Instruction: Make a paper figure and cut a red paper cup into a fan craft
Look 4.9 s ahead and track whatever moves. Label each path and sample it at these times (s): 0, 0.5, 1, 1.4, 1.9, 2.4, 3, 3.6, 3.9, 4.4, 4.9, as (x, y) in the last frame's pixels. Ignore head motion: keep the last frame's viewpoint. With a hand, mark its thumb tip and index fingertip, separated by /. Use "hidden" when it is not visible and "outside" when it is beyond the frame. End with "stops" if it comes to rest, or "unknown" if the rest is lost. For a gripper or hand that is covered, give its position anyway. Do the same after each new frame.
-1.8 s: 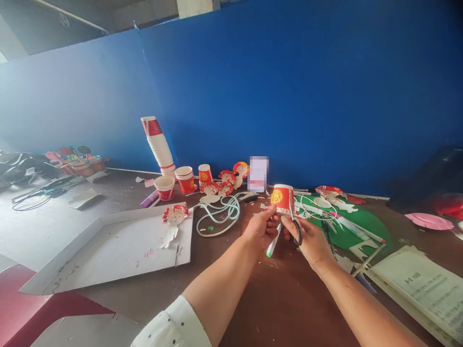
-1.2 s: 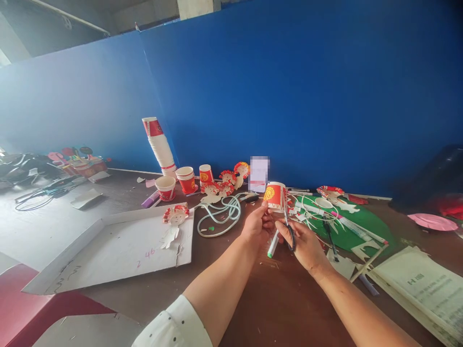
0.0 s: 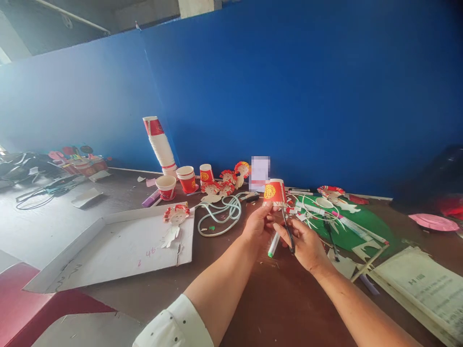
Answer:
red paper cup with yellow emblem: (275, 193) (274, 193) (275, 193) (282, 197) (286, 199) (285, 200) (285, 200) (285, 199) (283, 199) (274, 195) (276, 196)
black-handled scissors: (288, 227) (288, 227) (288, 226) (294, 226) (296, 227) (297, 226) (296, 225) (299, 224) (295, 225) (286, 230) (286, 229)
left hand: (271, 201)/(274, 208) (273, 202)/(274, 207) (274, 202)/(274, 211) (281, 206)/(276, 216) (284, 208)/(282, 218) (284, 210)/(282, 219) (280, 208)/(275, 217) (281, 208)/(277, 215) (278, 206)/(275, 216) (272, 202)/(271, 213) (274, 204)/(274, 216)
right hand: (276, 227)/(276, 226) (277, 227)/(278, 226) (277, 226)/(278, 225) (280, 222)/(284, 225) (282, 221)/(284, 222) (282, 220)/(286, 226) (282, 219)/(284, 223) (285, 217)/(291, 230) (282, 218)/(285, 225) (274, 229)/(277, 227) (275, 228)/(277, 229)

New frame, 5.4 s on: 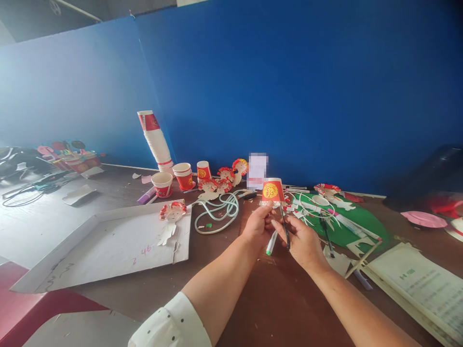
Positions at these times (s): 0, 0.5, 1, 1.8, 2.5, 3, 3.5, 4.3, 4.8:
red paper cup with yellow emblem: (273, 192) (281, 197) (281, 197) (286, 197) (277, 192) (275, 192) (275, 192) (277, 193) (281, 196)
left hand: (271, 199)/(271, 213) (281, 206)/(277, 218) (281, 206)/(275, 218) (279, 205)/(275, 214) (272, 201)/(269, 207) (271, 202)/(271, 210) (271, 201)/(273, 210) (273, 202)/(276, 211) (278, 205)/(280, 215)
right hand: (274, 224)/(276, 226) (278, 220)/(282, 224) (277, 220)/(284, 223) (279, 217)/(287, 220) (273, 226)/(280, 222) (272, 227)/(279, 225) (273, 226)/(280, 226) (273, 223)/(281, 226) (276, 222)/(284, 223)

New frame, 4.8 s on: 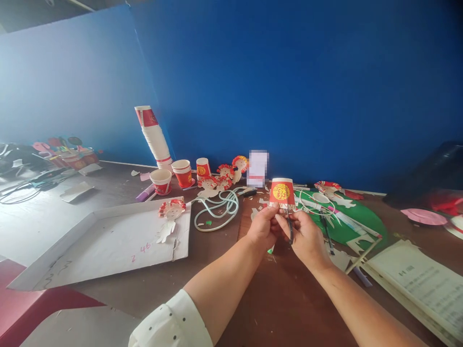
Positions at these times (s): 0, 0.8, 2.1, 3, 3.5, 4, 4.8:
left hand: (278, 202)/(281, 213) (282, 204)/(277, 215) (270, 198)/(271, 207) (271, 197)/(271, 205) (271, 197)/(273, 207) (271, 198)/(275, 207) (279, 203)/(281, 215)

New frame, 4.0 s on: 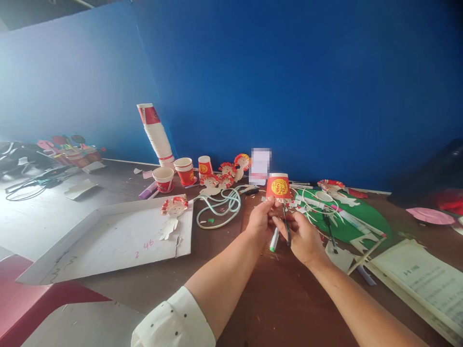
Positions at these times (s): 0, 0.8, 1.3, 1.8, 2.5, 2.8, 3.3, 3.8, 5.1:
red paper cup with yellow emblem: (279, 188) (286, 192) (288, 193) (286, 193) (286, 192) (277, 187) (278, 188) (278, 188) (285, 193)
black-handled scissors: (287, 223) (293, 221) (295, 219) (296, 217) (293, 217) (285, 225) (285, 225) (286, 223) (295, 218)
left hand: (274, 196)/(278, 205) (282, 201)/(284, 213) (285, 201)/(283, 213) (285, 202)/(279, 211) (278, 198)/(277, 208) (272, 196)/(273, 204) (274, 197)/(276, 205) (275, 197)/(279, 205) (285, 202)/(279, 210)
right hand: (275, 221)/(281, 222) (279, 215)/(285, 215) (280, 214)/(287, 216) (283, 212)/(291, 219) (280, 215)/(284, 213) (275, 222)/(279, 220) (276, 223)/(280, 219) (276, 221)/(280, 220) (282, 214)/(290, 220)

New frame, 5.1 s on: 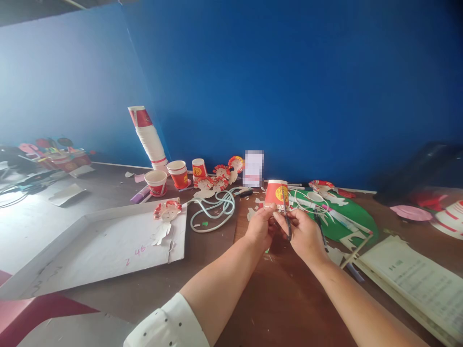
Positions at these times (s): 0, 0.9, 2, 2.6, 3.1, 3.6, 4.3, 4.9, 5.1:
red paper cup with yellow emblem: (277, 195) (279, 194) (267, 190) (267, 191) (267, 190) (271, 193) (276, 195) stops
black-handled scissors: (287, 219) (289, 216) (275, 225) (275, 224) (276, 224) (279, 223) (283, 219) (286, 218) (287, 217)
left hand: (277, 203)/(272, 211) (275, 202)/(271, 211) (264, 197)/(261, 208) (265, 197)/(264, 209) (265, 197)/(265, 208) (269, 199)/(270, 208) (274, 202)/(274, 211) stops
right hand: (274, 215)/(283, 221) (277, 212)/(285, 220) (268, 226)/(273, 224) (269, 225)/(274, 226) (267, 224)/(274, 227) (268, 221)/(275, 225) (271, 217)/(279, 222) (274, 214)/(283, 222) (275, 213)/(284, 223)

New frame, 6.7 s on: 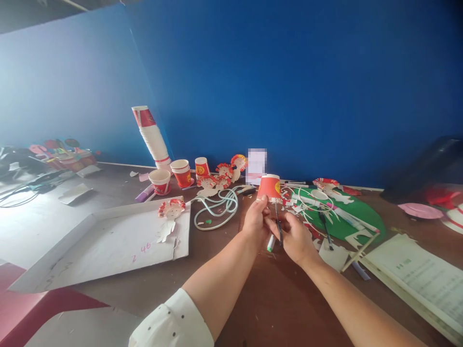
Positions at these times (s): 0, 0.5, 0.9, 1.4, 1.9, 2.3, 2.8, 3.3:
red paper cup with yellow emblem: (270, 188) (269, 188) (269, 188) (277, 190) stops
black-handled scissors: (279, 224) (279, 223) (280, 222) (285, 219) (286, 217) (290, 216) (292, 214) (293, 212)
left hand: (266, 194)/(263, 205) (268, 195)/(266, 204) (268, 195)/(265, 204) (275, 198)/(273, 206) (276, 199)/(275, 206) (278, 201)/(277, 209) (274, 198)/(275, 209) (271, 197)/(268, 204)
right hand: (270, 223)/(274, 223) (270, 221)/(276, 223) (269, 221)/(278, 225) (273, 216)/(280, 221) (275, 215)/(283, 220) (277, 212)/(287, 221) (280, 211)/(287, 219) (281, 209)/(289, 219)

